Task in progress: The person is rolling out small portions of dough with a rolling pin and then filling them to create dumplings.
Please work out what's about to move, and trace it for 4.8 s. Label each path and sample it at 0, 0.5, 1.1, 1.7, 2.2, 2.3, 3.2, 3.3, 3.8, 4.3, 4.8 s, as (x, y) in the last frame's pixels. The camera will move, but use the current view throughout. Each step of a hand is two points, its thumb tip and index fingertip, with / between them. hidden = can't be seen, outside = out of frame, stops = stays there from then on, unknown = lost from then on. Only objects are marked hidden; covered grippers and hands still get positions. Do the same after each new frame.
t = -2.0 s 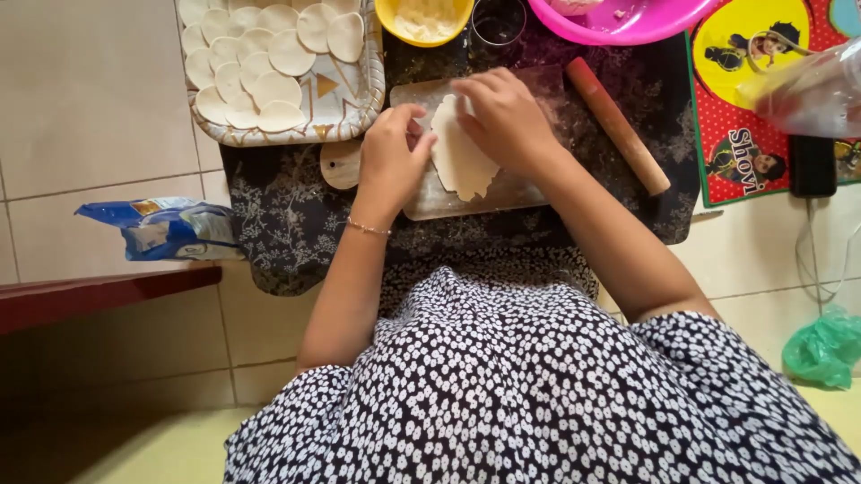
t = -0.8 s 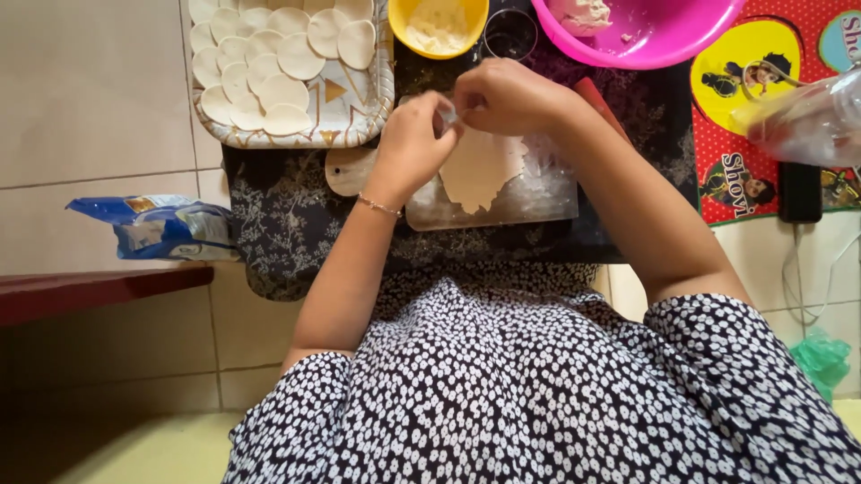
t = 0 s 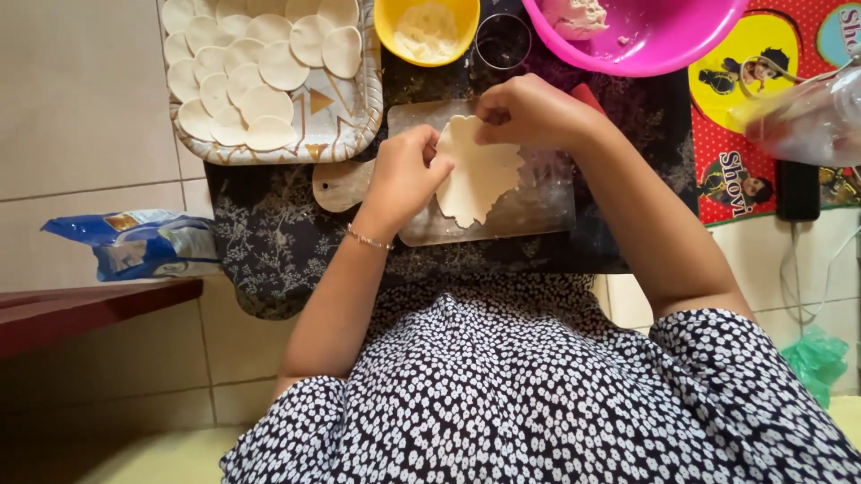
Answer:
piece of pale dough: (478, 169) (474, 173) (476, 170) (471, 170) (466, 169) (470, 167) (468, 167) (465, 167) (467, 165) (472, 162) (480, 203)
left hand: (444, 163)/(440, 156) (441, 167)/(440, 151) (458, 189)/(439, 153) (452, 188)/(429, 142) (446, 187)/(424, 142) (450, 178)/(429, 131) (450, 181)/(430, 134) (448, 183)/(427, 137) (448, 182)/(427, 134) (448, 156)/(423, 98) (459, 209)/(432, 154)
right hand: (487, 141)/(486, 129) (493, 152)/(491, 137) (507, 169)/(513, 160) (493, 175)/(516, 170) (487, 170)/(512, 163) (494, 175)/(520, 169) (491, 167)/(511, 160) (488, 161)/(503, 151) (487, 159)/(502, 147) (491, 164)/(504, 155) (495, 215)/(521, 212)

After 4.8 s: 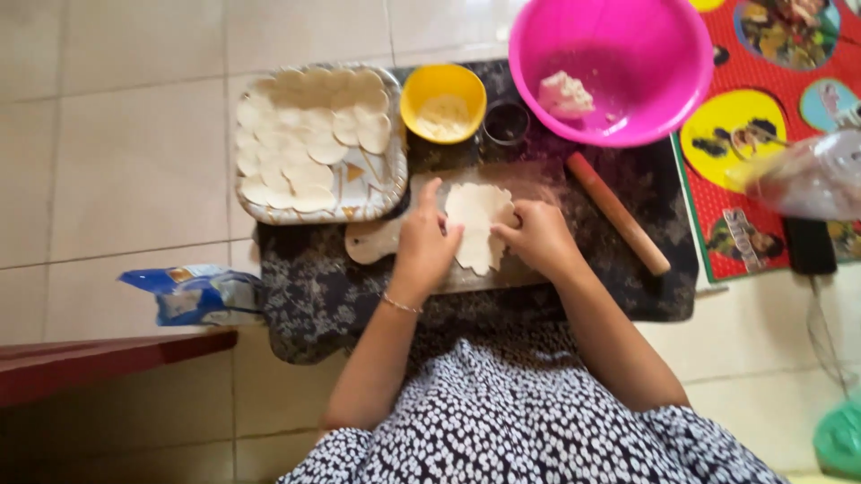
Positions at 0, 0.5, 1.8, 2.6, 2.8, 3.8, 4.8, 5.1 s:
piece of pale dough: (479, 225) (471, 204) (477, 201) (477, 200) (466, 198) (487, 198) (467, 182) (470, 191)
round metal ring cutter: (506, 125) (506, 125) (506, 125) (506, 125) (506, 125) (506, 125) (497, 110) (497, 159)
left hand: (460, 229)/(436, 180) (452, 208)/(431, 156) (447, 198)/(433, 150) (449, 192)/(437, 146) (443, 210)/(426, 164) (459, 187)/(449, 139) (523, 245)/(491, 171) (509, 255)/(496, 192)
right hand: (492, 236)/(517, 234) (483, 207)/(513, 204) (495, 214)/(516, 213) (493, 214)/(511, 208) (489, 195)/(505, 186) (505, 223)/(518, 225) (509, 122)/(511, 112) (519, 172)/(524, 158)

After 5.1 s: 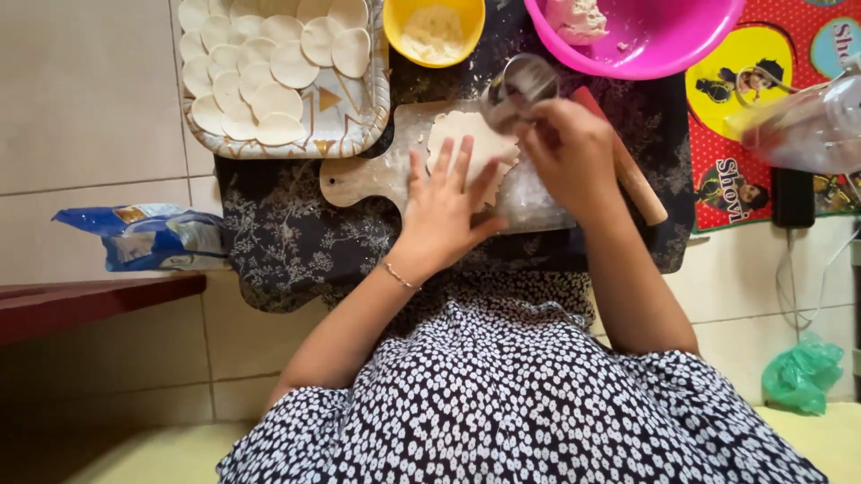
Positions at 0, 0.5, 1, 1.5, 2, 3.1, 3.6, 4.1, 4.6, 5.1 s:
piece of pale dough: (471, 151) (471, 174) stops
round metal ring cutter: (519, 91) (469, 129) (470, 130) (467, 128) (464, 130) (465, 130) (532, 98) (557, 106) (563, 103) (557, 100)
round dough wrapper: hidden hidden hidden hidden hidden hidden (468, 137) (466, 131) (475, 135) (409, 126)
left hand: (508, 222)/(497, 155) (425, 160)/(413, 103) (437, 162)/(417, 105) (436, 155)/(415, 96) (422, 167)/(405, 113) (464, 198)/(422, 138) (447, 134)/(447, 122) (446, 117)/(434, 100) (460, 115)/(454, 114) (405, 105)/(399, 102)
right hand: (523, 132)/(530, 116) (473, 162)/(477, 150) (473, 174)/(476, 86) (469, 163)/(471, 92) (443, 148)/(441, 112) (444, 159)/(456, 94) (544, 108)/(540, 95) (529, 134)/(554, 115) (538, 123)/(582, 93) (541, 129)/(574, 102)

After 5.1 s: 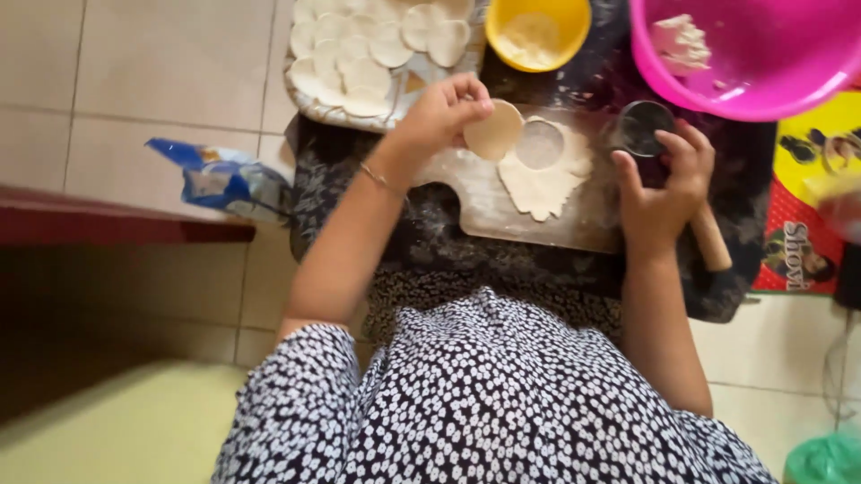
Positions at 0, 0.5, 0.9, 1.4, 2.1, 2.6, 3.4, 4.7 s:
piece of pale dough: (543, 177) (543, 177) (543, 177) (543, 177) (533, 198) (551, 202) (536, 217) (534, 220)
round metal ring cutter: (642, 130) (616, 76) (604, 72) stops
round dough wrapper: (492, 129) (422, 60) (411, 71) stops
left hand: (488, 109)/(483, 105) (430, 47)/(427, 43) (418, 66)/(418, 54) (420, 63)/(409, 47) (506, 168)/(502, 154) (549, 218)/(537, 224) (496, 184)/(495, 177) (512, 215)/(502, 201)
right hand: (616, 156)/(656, 136) (604, 114)/(628, 106) (600, 112)/(614, 96) (616, 128)/(638, 103) (565, 181)/(584, 151) (561, 187)/(582, 158) (576, 187)/(577, 194) (553, 221)/(565, 194)

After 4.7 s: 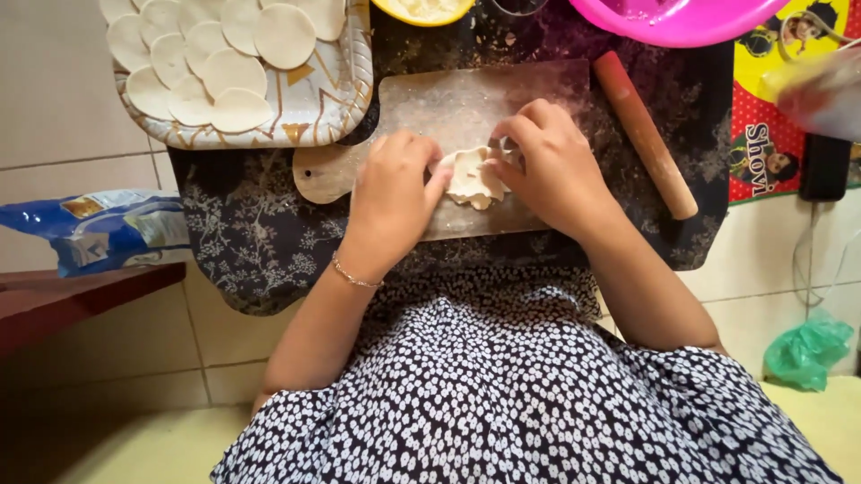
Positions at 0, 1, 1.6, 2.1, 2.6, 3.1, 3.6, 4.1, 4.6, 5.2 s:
piece of pale dough: (474, 176) (479, 154) (534, 94) (533, 70) (545, 47) (545, 71) (553, 66) (561, 61) (569, 56) hidden
left hand: (449, 176)/(435, 161) (460, 163)/(450, 135) (466, 115)/(449, 89) (415, 69)/(424, 25) (421, 63)/(430, 22) (424, 59)/(431, 3) (425, 54)/outside (424, 34)/(430, 1) (421, 31)/outside (424, 33)/(438, 2)
right hand: (497, 171)/(502, 137) (483, 161)/(474, 147) (537, 79)/(507, 70) (528, 59)/(508, 37) (548, 49)/(532, 27) (558, 49)/(517, 37) outside/(552, 43) outside/(595, 64) (578, 4)/(543, 32) (558, 9)/(553, 85)

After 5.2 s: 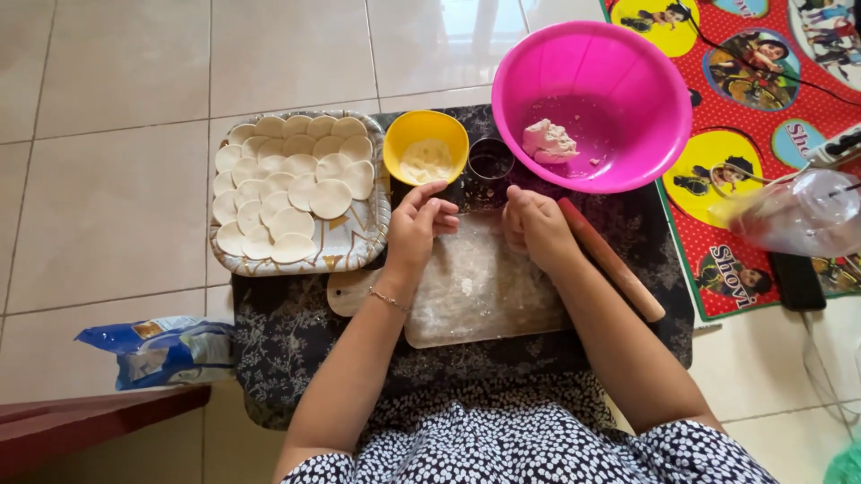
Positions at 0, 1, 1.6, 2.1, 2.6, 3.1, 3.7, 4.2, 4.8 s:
right hand: (517, 182)/(523, 226) (526, 184)/(510, 187) (559, 168)/(545, 217) (520, 187)/(507, 193) (528, 183)/(513, 196) (537, 177)/(529, 227) (535, 175)/(515, 188) (555, 169)/(548, 216) (542, 169)/(537, 219)

